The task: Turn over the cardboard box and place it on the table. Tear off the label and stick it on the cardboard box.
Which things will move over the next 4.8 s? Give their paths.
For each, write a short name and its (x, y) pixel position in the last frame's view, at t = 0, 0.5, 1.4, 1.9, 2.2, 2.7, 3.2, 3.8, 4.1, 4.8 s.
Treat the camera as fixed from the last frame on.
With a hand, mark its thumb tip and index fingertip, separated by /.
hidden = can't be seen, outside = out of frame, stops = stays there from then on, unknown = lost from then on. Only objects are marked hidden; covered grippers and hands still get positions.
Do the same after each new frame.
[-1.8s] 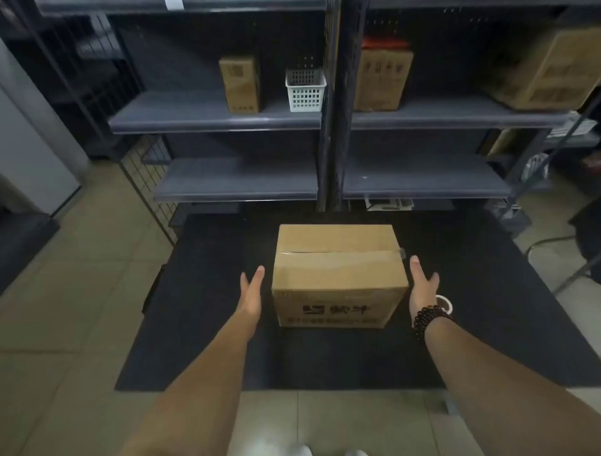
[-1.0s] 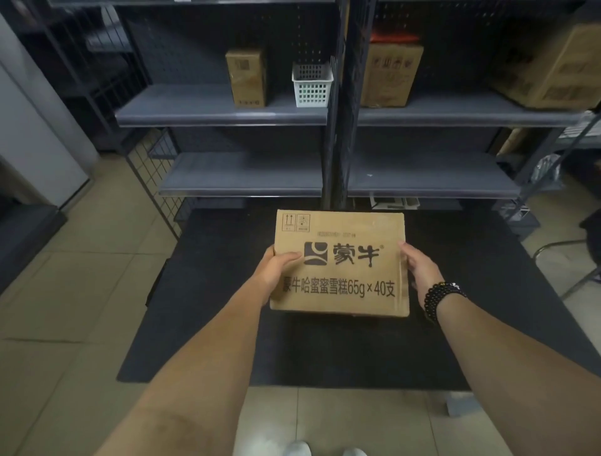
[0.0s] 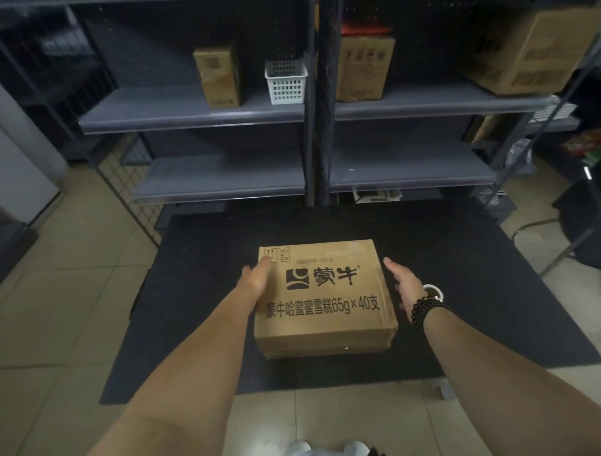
roll of yellow labels: (431, 295) (431, 295) (432, 292) (440, 295) (446, 283) (444, 297) stops
yellow fragile label: hidden hidden hidden hidden (452, 278) (456, 269) (422, 247) (360, 243) (362, 234) (363, 239)
left hand: (268, 251)/(251, 267) (413, 231)/(417, 233) (434, 296)/(423, 287) (432, 292)/(431, 291) (415, 281)/(417, 281) (422, 267)/(429, 268) (385, 245)/(385, 248) (348, 250)/(344, 245) (354, 239)/(349, 237) (353, 248)/(342, 249)
right hand: (383, 255)/(387, 263) (461, 303)/(460, 297) (437, 297)/(435, 296) (436, 296)/(442, 299) (445, 291)/(447, 293) (448, 305)/(450, 302) (409, 259)/(405, 241) (359, 247)/(361, 246) (367, 235)/(371, 237) (363, 248)/(368, 250)

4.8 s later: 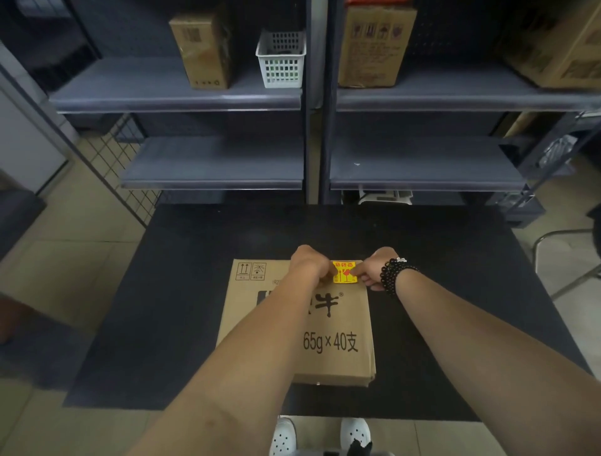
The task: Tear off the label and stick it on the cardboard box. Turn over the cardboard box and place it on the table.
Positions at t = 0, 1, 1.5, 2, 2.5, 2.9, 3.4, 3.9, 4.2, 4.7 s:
printed cardboard box: (299, 322) (299, 322) (299, 322) (299, 322) (299, 322) (297, 321) (304, 278) (304, 297) (304, 300) (299, 300)
left hand: (340, 271)/(328, 269) (331, 269)/(320, 256) (337, 261)/(325, 244) (329, 261)/(321, 247) (243, 219)/(227, 226) (237, 252)/(249, 279) (239, 226)/(256, 244) (249, 274)/(244, 279) (219, 279)/(202, 319) (293, 304)/(293, 311)
right hand: (350, 272)/(357, 274) (347, 276)/(366, 274) (351, 264)/(362, 265) (361, 265)/(361, 267) (376, 247)/(381, 272) (365, 251)/(356, 292) (360, 223)/(365, 243) (351, 269)/(368, 265) (306, 233)/(330, 213) (276, 254)/(303, 238)

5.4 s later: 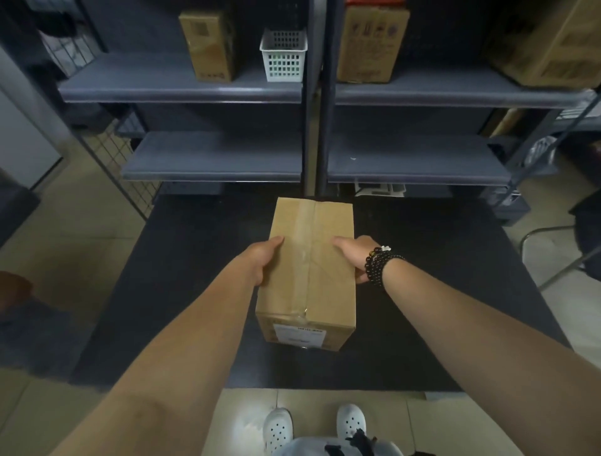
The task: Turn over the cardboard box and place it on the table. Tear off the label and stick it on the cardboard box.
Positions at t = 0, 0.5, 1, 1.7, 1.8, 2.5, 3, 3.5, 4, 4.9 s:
printed cardboard box: (308, 273) (306, 272) (312, 269) (312, 283) (311, 284) (315, 278) (314, 255) (308, 290) stops
left hand: (287, 236)/(284, 252) (226, 277)/(229, 306) (234, 259)/(272, 290) (273, 243)/(277, 253) (269, 239)/(273, 251) (235, 276)/(262, 277) (270, 250)/(265, 255) (267, 274)/(262, 288) (273, 209)/(248, 211) (430, 306)/(416, 290)
right hand: (330, 237)/(343, 251) (300, 211)/(319, 192) (310, 226)/(339, 207) (350, 258)/(385, 253) (350, 258)/(385, 252) (396, 262)/(367, 271) (355, 250)/(359, 257) (345, 270)/(354, 286) (409, 253)/(406, 275) (439, 309)/(437, 310)

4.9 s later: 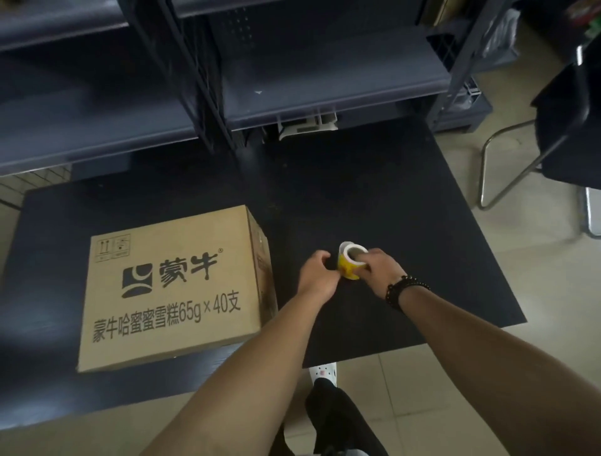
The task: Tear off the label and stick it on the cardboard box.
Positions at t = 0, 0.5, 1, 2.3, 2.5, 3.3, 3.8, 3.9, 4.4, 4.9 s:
roll of yellow labels: (352, 260) (339, 261) (345, 264) (352, 271) stops
yellow fragile label: hidden hidden hidden (215, 214) (167, 226) (180, 237) (185, 237) (187, 237) (188, 237) (185, 234)
left hand: (341, 273)/(329, 254) (335, 255)/(334, 238) (340, 254)/(342, 253) (240, 208)/(245, 200) (215, 208)/(224, 202) (209, 225)/(197, 225) (209, 226)/(196, 227) (209, 226)/(196, 226) (206, 224)/(200, 225) (212, 219)/(200, 203)
right hand: (355, 270)/(355, 270) (343, 266)/(339, 263) (347, 267)/(344, 263) (297, 210)/(287, 205) (228, 194)/(222, 193) (233, 221)/(247, 210) (240, 224)/(254, 210) (241, 224)/(254, 211) (242, 226)/(254, 214) (226, 217)/(248, 207)

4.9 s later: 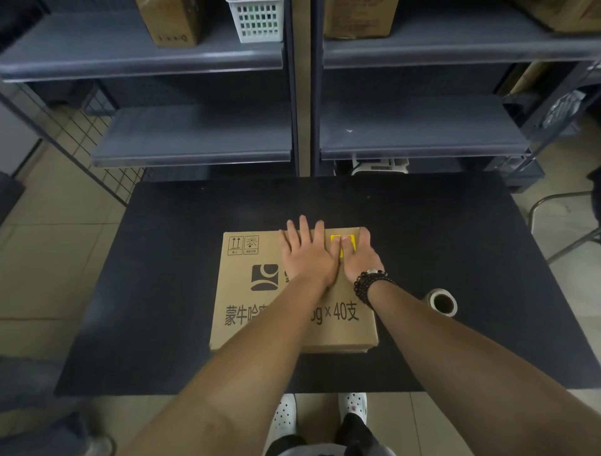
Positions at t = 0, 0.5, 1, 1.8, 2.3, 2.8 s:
printed cardboard box: (294, 291) (294, 291) (294, 291) (297, 283) (294, 264) (294, 275)
left hand: (336, 234)/(319, 218) (332, 233)/(319, 226) (313, 222)/(307, 209) (218, 218)/(242, 251) (234, 235)/(236, 239) (235, 255)/(231, 248)
right hand: (347, 234)/(359, 229) (352, 233)/(363, 227) (361, 225)/(361, 228) (364, 210)/(368, 243) (352, 220)/(353, 232) (353, 242)/(359, 242)

